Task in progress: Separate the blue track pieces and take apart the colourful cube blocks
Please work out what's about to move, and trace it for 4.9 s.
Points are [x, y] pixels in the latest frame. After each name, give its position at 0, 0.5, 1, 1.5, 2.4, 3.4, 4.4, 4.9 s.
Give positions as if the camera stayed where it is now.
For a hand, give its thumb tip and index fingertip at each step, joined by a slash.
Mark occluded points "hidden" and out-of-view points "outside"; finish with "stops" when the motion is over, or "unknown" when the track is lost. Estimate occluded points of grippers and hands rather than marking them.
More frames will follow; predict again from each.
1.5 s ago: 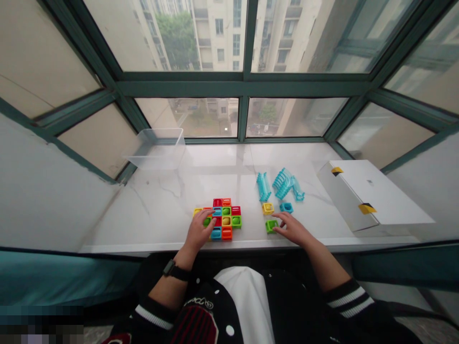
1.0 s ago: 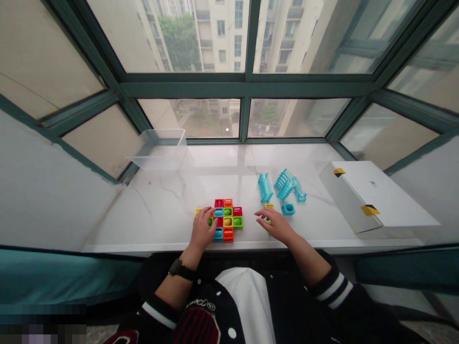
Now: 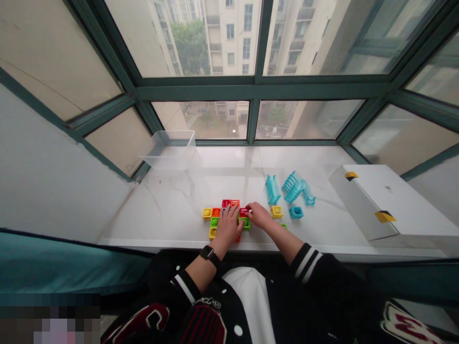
red cube block: [245, 212] [253, 204] [260, 209] [252, 213] [258, 218] [315, 206] [315, 212] [317, 212]
left hand: [243, 220]/[242, 208] [243, 221]/[242, 208] [254, 224]/[250, 205] [253, 223]/[249, 212] [256, 228]/[251, 213] [240, 218]/[241, 211] [235, 217]/[238, 216] [236, 217]/[238, 216]
right hand: [247, 213]/[246, 210] [258, 206]/[259, 206] [265, 213]/[267, 212] [252, 223]/[255, 211] [258, 223]/[258, 208] [308, 212]/[317, 198] [310, 217]/[317, 207] [312, 214]/[316, 204]

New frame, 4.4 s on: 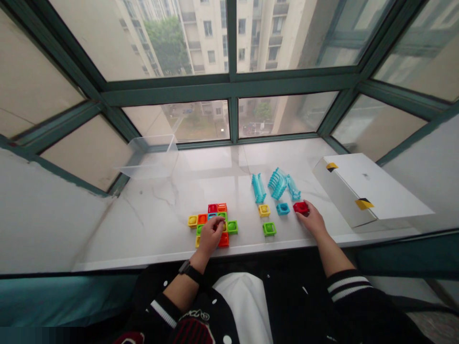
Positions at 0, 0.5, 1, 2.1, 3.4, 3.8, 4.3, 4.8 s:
left hand: [222, 222]/[225, 221] [222, 223]/[225, 221] [222, 223]/[225, 221] [223, 224]/[226, 222] [223, 224]/[226, 222] [222, 223]/[225, 221] [221, 222]/[224, 219] [208, 218]/[210, 215]
right hand: [297, 211]/[303, 200] [298, 209]/[302, 199] [281, 211]/[281, 205] [268, 212]/[265, 210] [283, 210]/[284, 206] [279, 208]/[277, 202] [237, 233]/[231, 220] [235, 232]/[228, 226]

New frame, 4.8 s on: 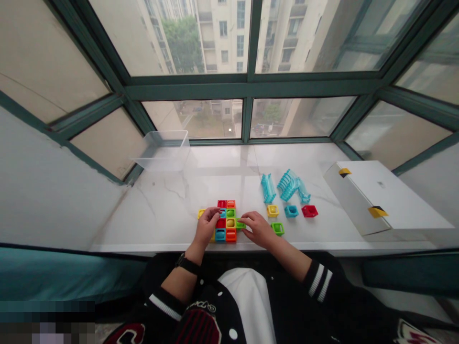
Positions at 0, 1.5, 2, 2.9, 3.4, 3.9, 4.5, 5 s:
orange cube block: [231, 235] [246, 221] [243, 226] [246, 225] [251, 218] [271, 211] [301, 224] [296, 227]
left hand: [218, 213]/[220, 210] [242, 232]/[239, 214] [245, 235]/[242, 219] [246, 235]/[240, 220] [249, 227]/[244, 213] [243, 226]/[245, 212] [231, 225]/[232, 214] [232, 224]/[232, 214]
right hand: [243, 229]/[237, 222] [250, 225]/[252, 224] [249, 225]/[248, 221] [246, 235]/[245, 213] [252, 225]/[249, 210] [268, 218]/[269, 202] [297, 228]/[297, 217] [294, 233]/[291, 222]

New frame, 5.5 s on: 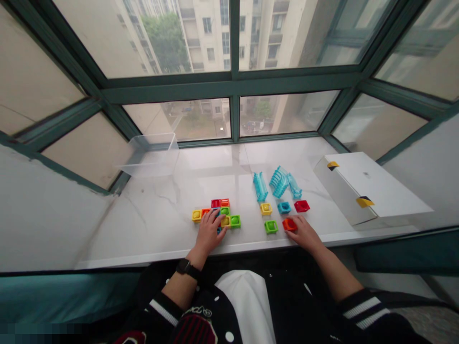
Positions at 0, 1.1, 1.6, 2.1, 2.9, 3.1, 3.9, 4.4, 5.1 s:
yellow cube block: [196, 216] [196, 216] [196, 216] [200, 216] [191, 213] [207, 215] [246, 215] [264, 212] [275, 203]
left hand: [226, 227]/[226, 216] [207, 217]/[208, 210] [199, 226]/[199, 216] [198, 220]/[207, 211] [189, 218]/[185, 205] [203, 218]/[200, 205] [242, 224]/[242, 211] [260, 221]/[258, 208] [263, 215]/[262, 205]
right hand: [287, 230]/[285, 218] [247, 226]/[242, 220] [236, 235]/[227, 221] [225, 241]/[220, 222] [226, 241]/[220, 222] [222, 233]/[220, 211] [248, 222]/[249, 199] [264, 220]/[261, 207] [276, 210]/[274, 198]

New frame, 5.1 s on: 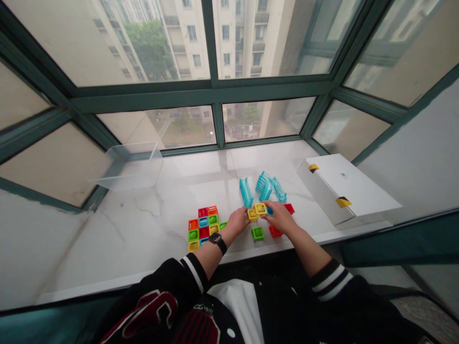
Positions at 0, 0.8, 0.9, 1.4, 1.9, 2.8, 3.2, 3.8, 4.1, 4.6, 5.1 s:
left hand: [250, 222]/[249, 212] [251, 221]/[250, 212] [251, 221]/[250, 212] [252, 221]/[250, 213] [208, 220]/[207, 212] [201, 227]/[196, 218] [205, 226]/[198, 217] [211, 229]/[207, 216] [216, 231]/[211, 218] [215, 231]/[211, 218] [218, 234]/[213, 216]
right hand: [263, 216]/[260, 204] [258, 218]/[255, 207] [258, 218]/[255, 208] [257, 218]/[256, 208] [258, 218]/[256, 207] [263, 213]/[259, 207] [230, 236]/[225, 230] [232, 235]/[223, 225] [232, 234]/[223, 224] [233, 234]/[227, 222] [232, 230]/[232, 217]

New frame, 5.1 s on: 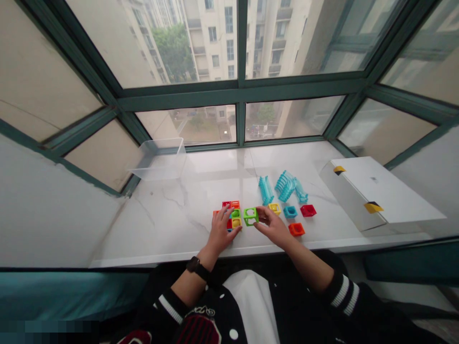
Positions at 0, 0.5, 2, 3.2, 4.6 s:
green cube block: [250, 217] [251, 220] [289, 224] [279, 228] [279, 228]
left hand: [239, 226]/[235, 208] [247, 231]/[245, 215] [275, 241]/[272, 224] [272, 238]/[272, 227] [229, 219]/[233, 214]
right hand: [254, 223]/[254, 211] [253, 226]/[253, 213] [292, 232]/[289, 218] [284, 235]/[279, 221] [286, 231]/[286, 215]

